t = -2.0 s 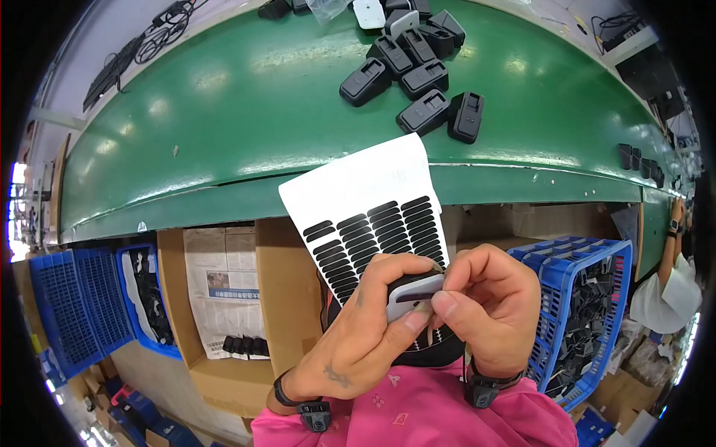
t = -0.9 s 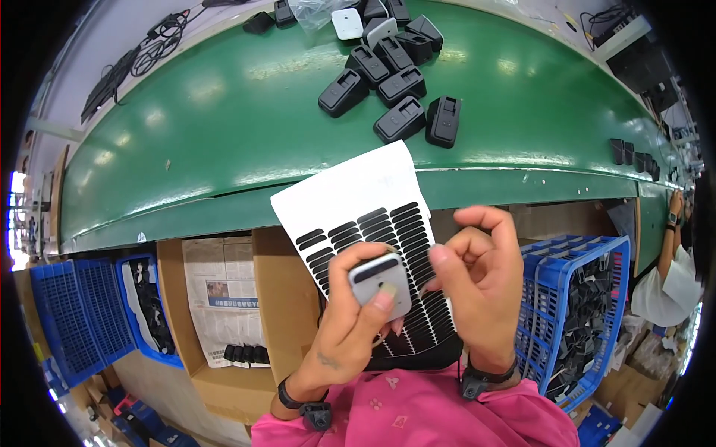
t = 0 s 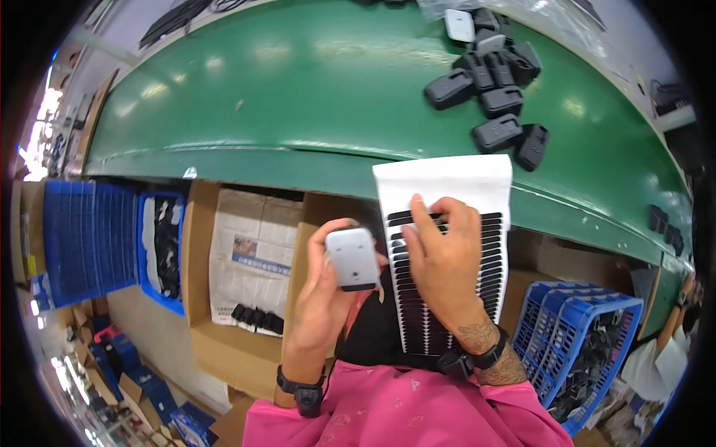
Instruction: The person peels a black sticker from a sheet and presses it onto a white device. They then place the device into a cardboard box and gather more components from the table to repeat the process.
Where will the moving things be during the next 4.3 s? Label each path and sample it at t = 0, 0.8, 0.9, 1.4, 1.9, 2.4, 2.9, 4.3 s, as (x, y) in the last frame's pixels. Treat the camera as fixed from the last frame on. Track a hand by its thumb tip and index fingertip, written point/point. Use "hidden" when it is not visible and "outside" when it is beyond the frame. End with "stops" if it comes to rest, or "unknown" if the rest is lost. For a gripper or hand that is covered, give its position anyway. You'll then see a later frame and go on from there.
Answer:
white and black device: (352, 259) (363, 256) (374, 258) (384, 300) (409, 299) (413, 290) (469, 309) (475, 305)
black oblong sticker: (358, 287) (369, 283) (374, 286) hidden hidden hidden hidden hidden
black oblong sticker: hidden hidden (425, 231) (435, 255) (452, 258) (498, 249) (480, 308) (478, 301)
left hand: (333, 259)/(348, 221) (371, 250)/(372, 220) (380, 251)/(386, 223) (393, 305)/(406, 254) (414, 303)/(434, 260) (429, 294)/(431, 260) (479, 320)/(475, 272) (486, 317)/(480, 274)
right hand: (418, 232)/(422, 205) (422, 228)/(425, 223) (423, 231)/(426, 225) (444, 262)/(448, 258) (463, 268)/(466, 257) (503, 255)/(503, 255) (505, 311)/(506, 308) (497, 300)/(501, 298)

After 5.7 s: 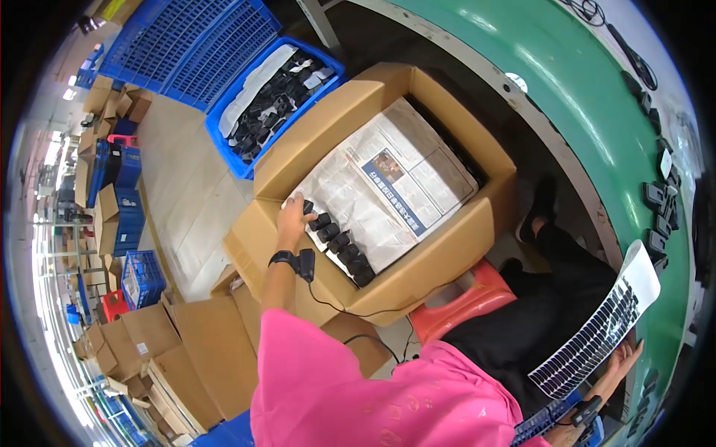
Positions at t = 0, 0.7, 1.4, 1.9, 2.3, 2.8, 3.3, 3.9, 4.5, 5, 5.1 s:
white and black device: hidden hidden hidden hidden hidden (676, 269) (653, 283) (638, 276) (642, 355) stops
black oblong sticker: hidden hidden hidden hidden hidden hidden hidden (624, 328) (646, 355) stops
pile of black devices: (662, 201) (662, 201) (646, 179) (669, 221) (684, 257) (689, 262) stops
left hand: (317, 215)/(304, 198) (394, 178)/(390, 179) (642, 109)/(635, 92) (667, 177)/(662, 164) (685, 260)/(684, 240) (679, 267)/(674, 248) (661, 289)/(660, 260) (647, 284)/(644, 259) (640, 365)/(649, 342) stops
right hand: (641, 337)/(633, 329) (628, 332)/(622, 332) (628, 197)/(639, 177) (656, 239)/(666, 228) (674, 289)/(680, 288) (673, 275)/(668, 285) (628, 322)/(636, 315) (623, 332)/(626, 332) (648, 363)/(645, 363) (646, 363)/(643, 364) unknown

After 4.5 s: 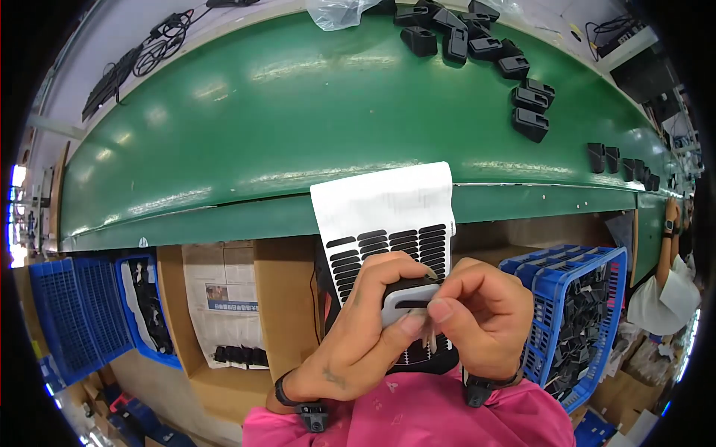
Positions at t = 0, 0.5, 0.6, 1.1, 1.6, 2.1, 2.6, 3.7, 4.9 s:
white and black device: (409, 304) (413, 304) (413, 304) (414, 300) (417, 299) (377, 301) (376, 295) (379, 300) (372, 297)
black oblong sticker: (413, 303) (415, 303) (415, 302) (417, 297) (417, 298) (372, 280) (388, 301) (382, 302) (377, 297)
left hand: (419, 320)/(419, 267) (423, 321)/(423, 270) (424, 321)/(422, 270) (427, 316)/(424, 267) (431, 313)/(425, 266) (385, 297)/(380, 257) (389, 305)/(383, 269) (392, 306)/(378, 273) (364, 302)/(366, 261)

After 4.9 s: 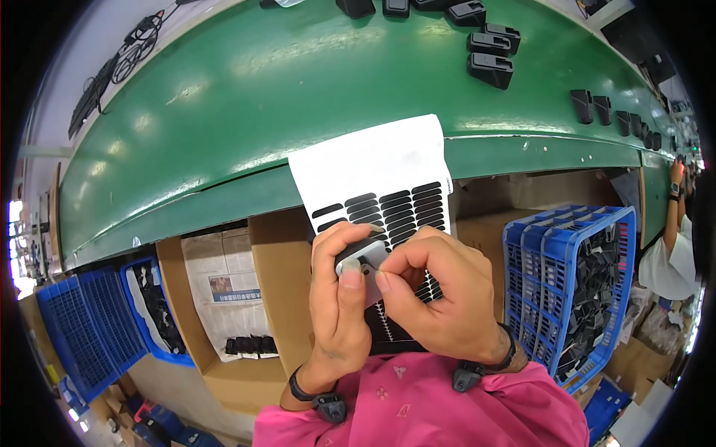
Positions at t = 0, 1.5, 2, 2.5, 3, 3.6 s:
white and black device: (362, 266) (352, 271) (352, 307) (297, 200) (309, 198) (350, 293)
black oblong sticker: (367, 265) (340, 248) (323, 237) (310, 229) (321, 226) hidden
black oblong sticker: hidden hidden hidden hidden (370, 206) (390, 243)
left hand: (352, 272)/(354, 228) (315, 263)/(351, 221) (364, 325)/(358, 259) (292, 191)/(307, 168) (291, 187)/(308, 163) (362, 312)/(369, 245)
right hand: (387, 275)/(396, 268) (397, 260)/(406, 260) (375, 304)/(382, 282) (380, 206)/(376, 182) (383, 210)/(383, 204) (408, 254)/(405, 242)

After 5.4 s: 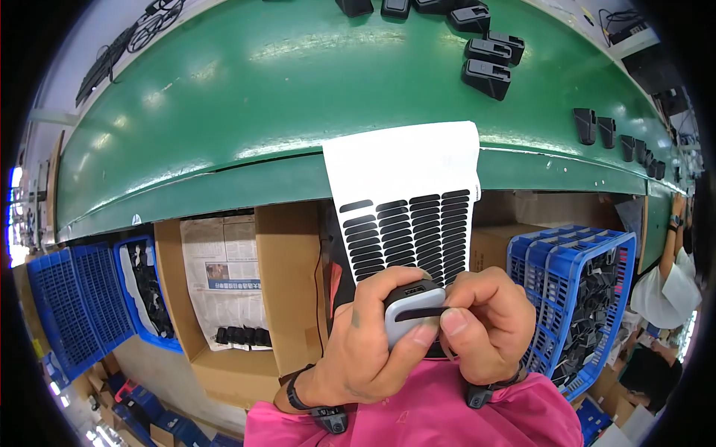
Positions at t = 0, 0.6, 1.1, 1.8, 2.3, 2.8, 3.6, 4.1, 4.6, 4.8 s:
white and black device: (413, 313) (414, 310) (413, 304) (420, 292) (416, 293) (367, 323) (390, 309) (218, 343) (210, 339) (211, 336)
black oblong sticker: (420, 313) (418, 306) (407, 301) (406, 294) (400, 273) (379, 289) hidden hidden hidden hidden
left hand: (431, 329)/(410, 269) (434, 322)/(409, 267) (428, 317)/(402, 266) (421, 307)/(398, 259) (411, 296)/(401, 253) (388, 311)/(383, 265) (307, 289)/(353, 251) (245, 328)/(233, 313) (221, 337)/(211, 333) (219, 336)/(214, 330)
right hand: (441, 315)/(449, 308) (440, 309)/(446, 302) (432, 302)/(441, 296) (428, 291)/(436, 284) (452, 259)/(439, 283) (420, 277)/(416, 301) (365, 285)/(377, 278) (568, 172)/(543, 174) (573, 135)/(573, 154) (577, 134)/(575, 148)

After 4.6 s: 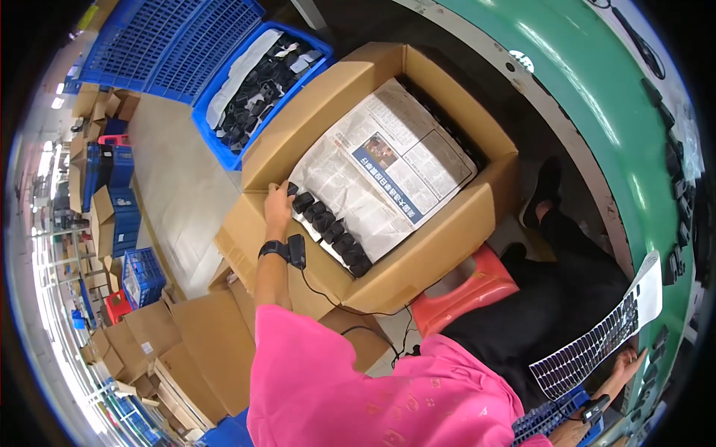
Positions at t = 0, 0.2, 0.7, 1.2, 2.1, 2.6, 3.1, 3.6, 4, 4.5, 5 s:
white and black device: (669, 271) (669, 271) (669, 271) (669, 271) (669, 271) (672, 257) (641, 68) (661, 114) (681, 194) (694, 222) (691, 222)
pile of black devices: (679, 190) (679, 190) (679, 190) (679, 190) (679, 190) (679, 190) (679, 190) (673, 178) (682, 233) (682, 261) (683, 262)
left hand: (292, 198)/(286, 183) (289, 194)/(290, 183) (294, 196)/(288, 183) (327, 228)/(320, 213) (356, 255)/(345, 250) (633, 300)/(663, 284) (653, 85)/(638, 60) (670, 121)/(661, 112) (689, 204)/(682, 185) unknown
right hand: (647, 345)/(637, 354) (647, 347)/(639, 352) (647, 352)/(639, 354) (648, 352)/(640, 353) (640, 346)/(631, 355) (666, 273)/(670, 277) (641, 333)/(652, 329) (627, 336)/(635, 333) (625, 341)/(632, 338) (605, 346)/(617, 352) (600, 340)/(609, 339)

